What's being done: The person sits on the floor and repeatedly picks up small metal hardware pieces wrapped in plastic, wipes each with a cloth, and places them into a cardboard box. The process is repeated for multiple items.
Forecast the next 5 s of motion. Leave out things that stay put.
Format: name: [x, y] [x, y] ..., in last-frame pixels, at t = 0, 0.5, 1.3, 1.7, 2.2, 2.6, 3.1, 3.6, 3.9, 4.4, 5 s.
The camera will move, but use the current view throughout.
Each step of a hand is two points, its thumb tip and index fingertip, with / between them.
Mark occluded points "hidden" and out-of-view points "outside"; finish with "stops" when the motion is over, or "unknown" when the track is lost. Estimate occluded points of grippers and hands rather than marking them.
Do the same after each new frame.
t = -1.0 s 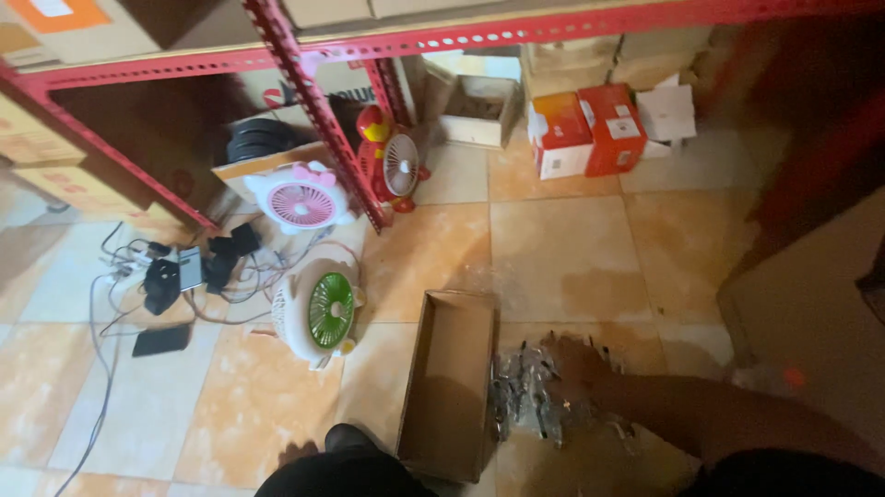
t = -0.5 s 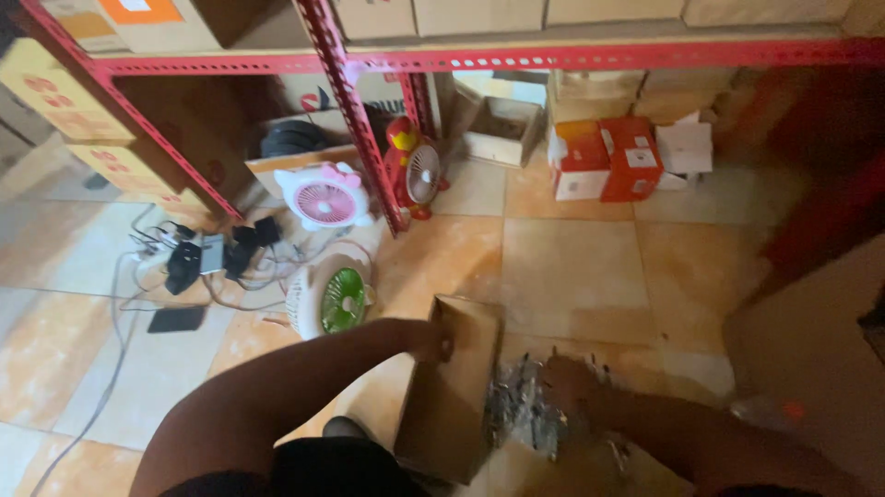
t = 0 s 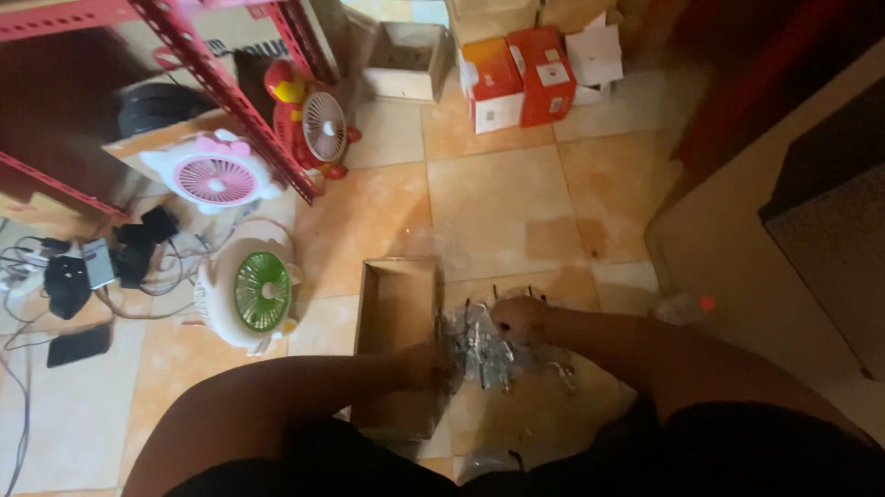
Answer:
long open cardboard box: [397, 345] [397, 345] [397, 345] [397, 345] [397, 345] [397, 345] [379, 351] stops
plastic-wrapped metal part: hidden hidden [449, 289] [382, 284] [383, 291] [378, 286] [376, 312] stops
plastic-wrapped metal part: hidden hidden hidden hidden hidden hidden hidden [436, 317] [428, 321] [380, 297] [380, 312]
left hand: [451, 366]/[456, 372] [445, 335]/[444, 340] [457, 310]/[454, 306] [388, 314]/[365, 298] [389, 314]/[381, 307] [386, 305]/[365, 286] [419, 287]/[411, 287] [453, 317]/[458, 310] [461, 323]/[464, 318] [399, 313]/[401, 299] [401, 317]/[378, 310]
right hand: [500, 334]/[496, 323] [502, 321]/[500, 318] [463, 256]/[455, 265] [456, 289]/[461, 285] [494, 284]/[493, 276] [469, 303]/[461, 289] [452, 331]/[456, 326] [467, 321]/[471, 317] [457, 304]/[462, 305] [475, 259]/[465, 246] [479, 351]/[482, 334]

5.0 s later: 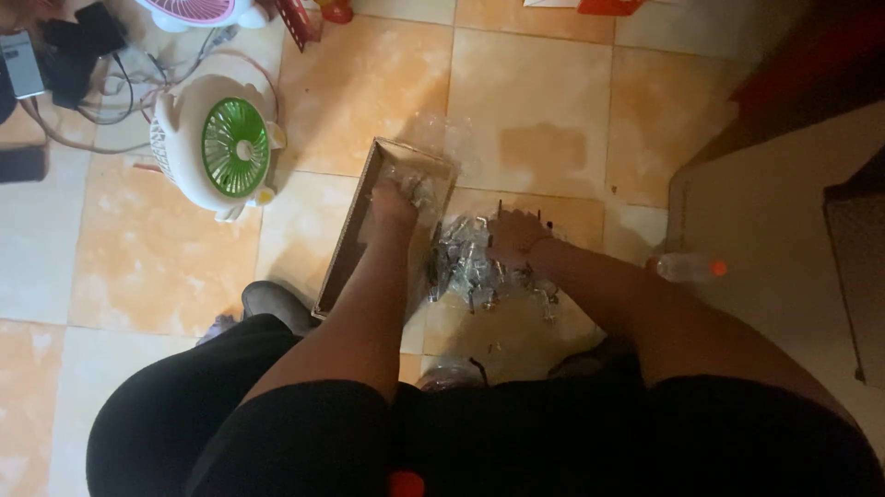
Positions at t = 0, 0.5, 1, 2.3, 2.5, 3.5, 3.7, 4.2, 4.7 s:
plastic-wrapped metal part: [418, 191] [435, 190] [459, 183] [459, 183] [459, 183] [459, 183] hidden hidden hidden
plastic-wrapped metal part: hidden hidden hidden [541, 246] [538, 242] [478, 170] [423, 183] [409, 189] [424, 188]
left hand: [416, 201]/[391, 188] [445, 225]/[439, 213] [448, 227]/[435, 234] [461, 173]/[448, 180] [459, 181]/[448, 183] [455, 179]/[454, 160] [398, 191]/[403, 181] [405, 205]/[407, 205] [437, 209]/[431, 201]
right hand: [492, 252]/[497, 236] [505, 254]/[508, 249] [509, 250]/[506, 241] [542, 273]/[539, 257] [541, 259]/[543, 258] [505, 133]/[499, 130] [516, 142]/[512, 146] [543, 202]/[547, 201] [523, 240]/[529, 231]

